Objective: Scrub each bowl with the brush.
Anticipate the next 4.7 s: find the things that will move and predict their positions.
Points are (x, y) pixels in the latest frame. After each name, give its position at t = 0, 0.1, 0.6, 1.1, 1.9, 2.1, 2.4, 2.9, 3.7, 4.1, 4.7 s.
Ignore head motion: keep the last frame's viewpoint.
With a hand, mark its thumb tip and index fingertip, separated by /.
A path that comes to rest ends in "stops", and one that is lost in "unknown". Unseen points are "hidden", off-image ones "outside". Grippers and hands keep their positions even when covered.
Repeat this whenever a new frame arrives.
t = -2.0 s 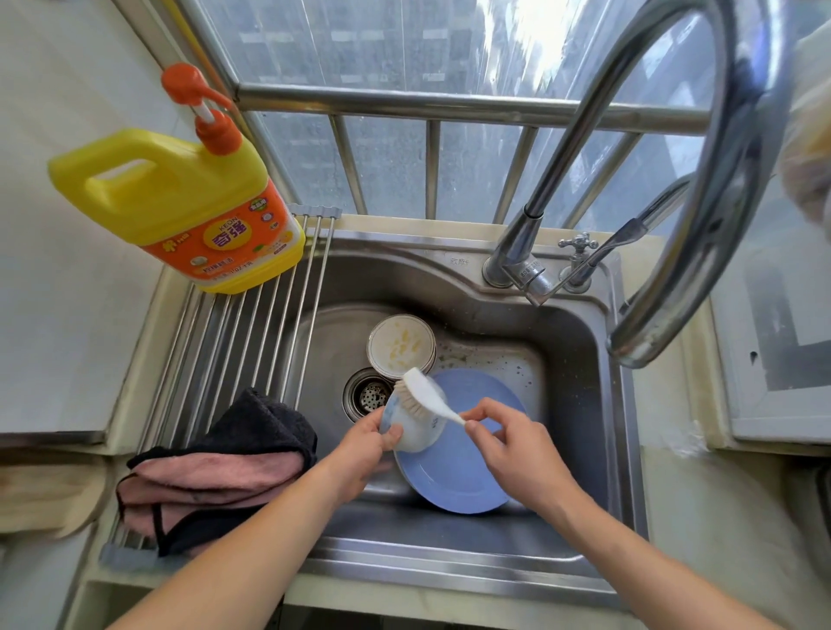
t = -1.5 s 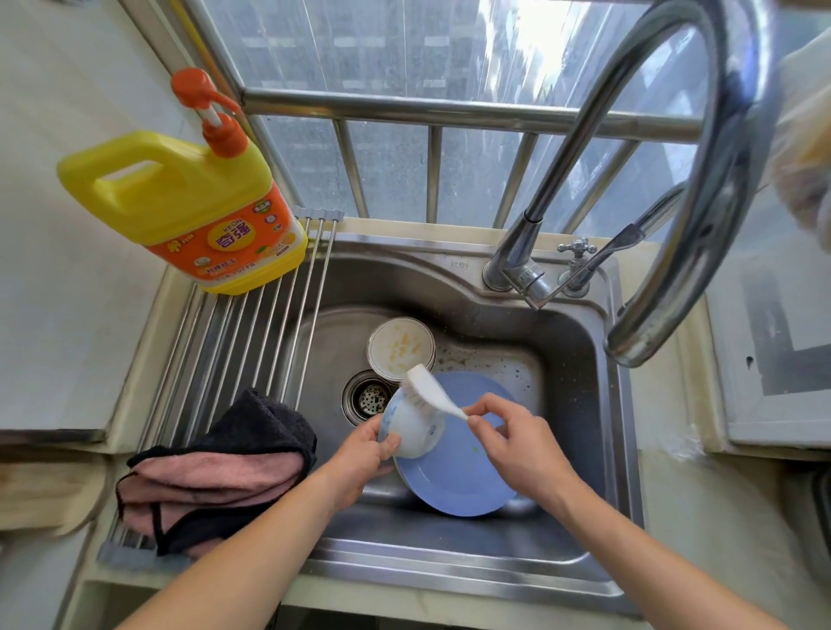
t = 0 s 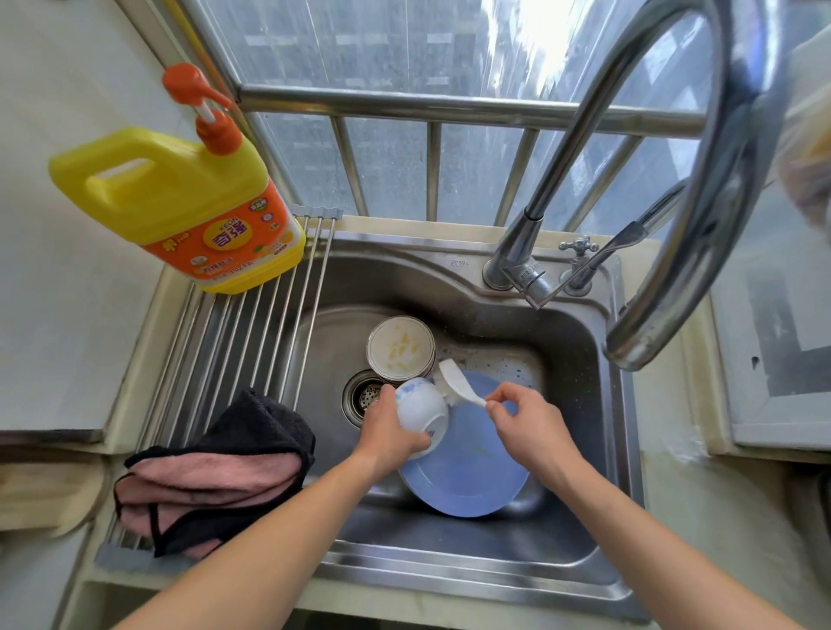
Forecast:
white dish brush: (465, 388) (452, 390) (462, 389) (466, 400) (452, 408) (456, 395) (459, 387) (446, 396) (452, 406) (483, 414) (443, 398)
white bowl with blue pattern: (419, 413) (416, 413) (419, 416) (413, 414) (402, 415) (413, 414) (416, 411) (411, 429) (416, 429) (419, 433) (411, 410)
left hand: (430, 437)/(403, 408) (431, 439)/(403, 410) (431, 440)/(406, 410) (422, 447)/(387, 405) (421, 433)/(377, 402) (422, 439)/(391, 404) (424, 437)/(394, 404) (420, 452)/(379, 397) (424, 426)/(399, 415) (435, 442)/(389, 421) (424, 434)/(398, 407)
right hand: (489, 399)/(485, 411) (480, 405)/(476, 415) (490, 402)/(484, 414) (497, 417)/(492, 428) (482, 427)/(478, 439) (484, 415)/(480, 428) (485, 402)/(479, 415) (477, 412)/(472, 424) (479, 428)/(479, 440) (505, 430)/(503, 444) (480, 419)/(475, 431)

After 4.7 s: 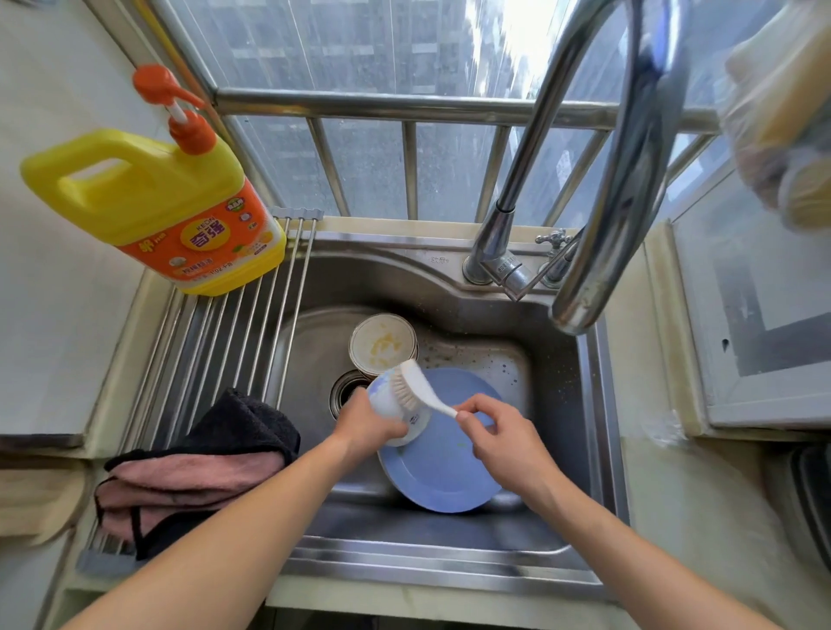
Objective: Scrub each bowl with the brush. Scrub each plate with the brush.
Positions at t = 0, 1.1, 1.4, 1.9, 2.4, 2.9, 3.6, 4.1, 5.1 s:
white dish brush: (426, 392) (466, 400) (448, 390) (445, 406) (462, 404) (454, 404) (459, 403) (467, 409) (416, 440)
white bowl with blue pattern: (397, 407) (405, 420) (383, 341) stops
left hand: (409, 430)/(384, 405) (418, 457)/(404, 431) (386, 372)/(389, 372) (367, 378)/(385, 368) (381, 459)/(379, 456) (405, 477)/(395, 477) (382, 440)/(377, 443) (397, 465)/(404, 424) (410, 435)/(402, 431)
right hand: (463, 412)/(459, 424) (495, 413)/(492, 426) (480, 407)/(475, 421) (470, 424)/(468, 438) (479, 429)/(484, 434) (476, 437)/(480, 438) (496, 435)/(506, 424) (490, 431)/(481, 428) (455, 462)/(453, 463)

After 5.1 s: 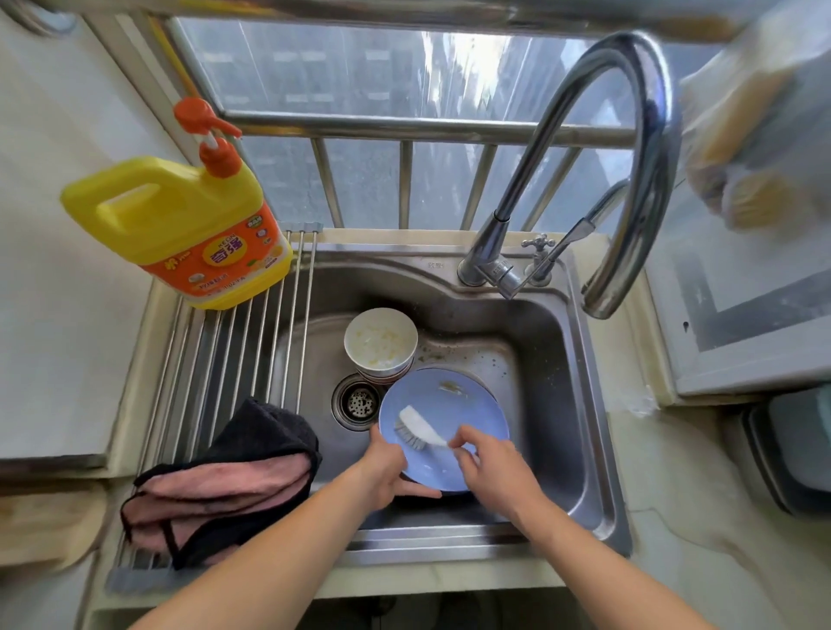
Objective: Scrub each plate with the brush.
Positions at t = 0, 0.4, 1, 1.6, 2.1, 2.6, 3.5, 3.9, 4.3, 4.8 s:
white dish brush: (427, 433) (490, 422) (479, 444) (428, 439) (452, 401) (472, 400) (448, 404) (441, 408) (465, 397) (452, 471)
blue plate: (443, 429) (445, 429) (454, 427) (454, 433) (450, 441) (449, 432) (445, 442) (452, 446) (444, 430) (442, 432)
left hand: (420, 429)/(411, 427) (412, 447)/(406, 424) (433, 446)/(416, 422) (427, 432)/(421, 427) (419, 452)/(421, 428) (421, 422)/(410, 424) (403, 441)/(403, 423) (406, 448)/(410, 430) (399, 432)/(400, 421) (399, 435)/(391, 431)
right hand: (465, 449)/(463, 451) (510, 440)/(508, 447) (512, 466)/(507, 465) (464, 451)/(462, 451) (479, 418)/(472, 415) (498, 420)/(490, 421) (472, 418)/(468, 422) (469, 419)/(464, 420) (494, 417)/(484, 413) (487, 458)/(485, 466)

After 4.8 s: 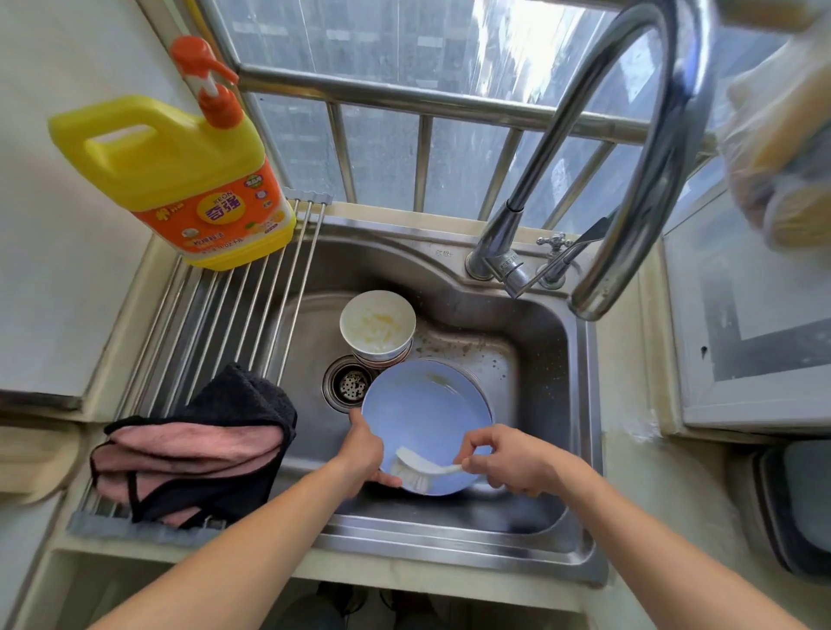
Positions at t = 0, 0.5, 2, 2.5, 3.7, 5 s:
white dish brush: (428, 468) (471, 424) (429, 373) (455, 367) (470, 387) (475, 391)
blue plate: (427, 426) (413, 427) (415, 425) (414, 425) (425, 432) (408, 348)
left hand: (383, 423)/(376, 418) (360, 443)/(363, 414) (401, 420)/(395, 384) (394, 425)/(386, 399) (397, 408)/(396, 398) (384, 346)/(374, 338)
right hand: (467, 460)/(464, 468) (498, 423)/(487, 414) (464, 401)/(458, 403) (478, 394)/(473, 394) (487, 410)/(482, 419) (505, 427)/(505, 416)

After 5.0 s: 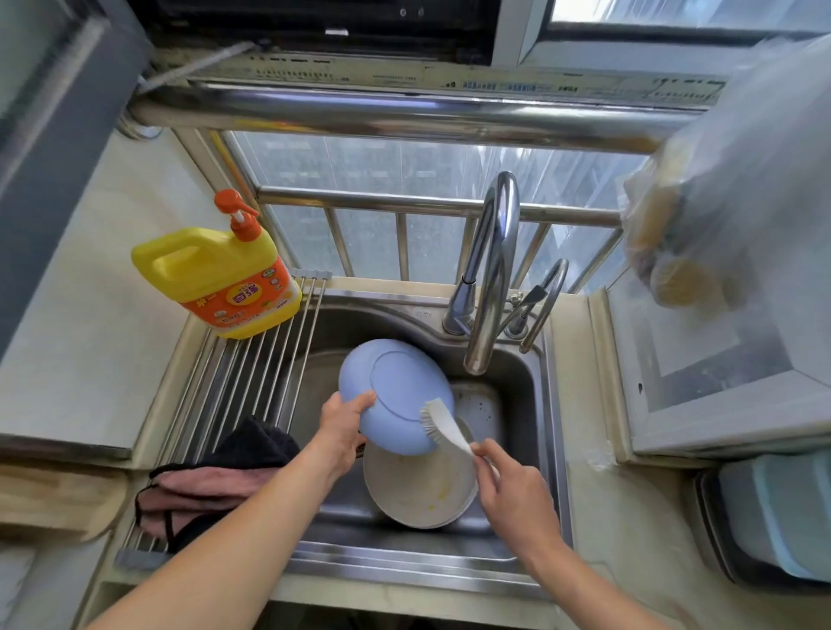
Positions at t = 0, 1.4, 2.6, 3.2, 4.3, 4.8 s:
white dish brush: (449, 430) (436, 424) (425, 404) (420, 401) (439, 457) (440, 452)
blue plate: (396, 396) (382, 410) (391, 445) (390, 446) (347, 382) (347, 382)
beige plate: (421, 477) (421, 477) (421, 477) (421, 477) (421, 477) (412, 444)
left hand: (374, 395)/(367, 388) (360, 411)/(351, 397) (378, 457)/(372, 420) (378, 457)/(370, 419) (346, 448)/(341, 419) (378, 480)/(375, 479)
right hand: (475, 460)/(474, 451) (460, 453)/(456, 449) (455, 425)/(447, 431) (446, 423)/(439, 432) (459, 474)/(455, 477) (459, 466)/(458, 471)

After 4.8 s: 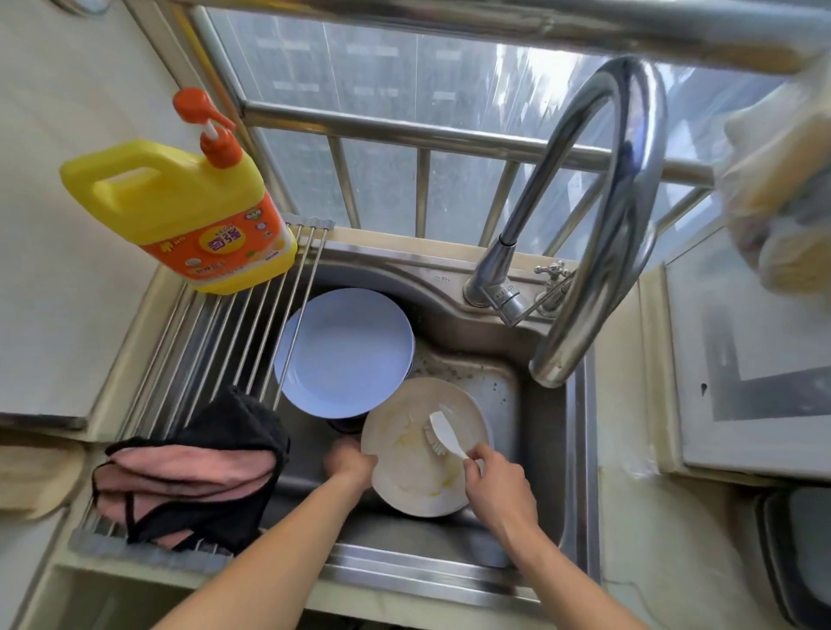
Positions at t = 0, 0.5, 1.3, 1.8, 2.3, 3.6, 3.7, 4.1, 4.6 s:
white dish brush: (449, 439) (459, 432) (463, 415) (429, 412) (404, 418) (442, 409) (450, 411) (446, 456) (467, 446)
beige plate: (426, 447) (443, 441) (462, 448) (410, 429) (435, 463) (409, 453) (406, 453) (398, 442) (421, 439)
left hand: (376, 461)/(373, 459) (391, 460)/(386, 464) (406, 455)/(394, 444) (370, 436)/(359, 410) (377, 477)/(382, 417) (370, 465)/(367, 403) (373, 461)/(368, 402) (366, 437)/(358, 393) (376, 438)/(374, 426)
right hand: (471, 457)/(468, 463) (478, 453)/(474, 457) (483, 439)/(478, 442) (453, 437)/(446, 444) (436, 439)/(437, 445) (463, 438)/(462, 447) (465, 438)/(463, 447) (476, 467)/(480, 467) (487, 480)/(478, 462)

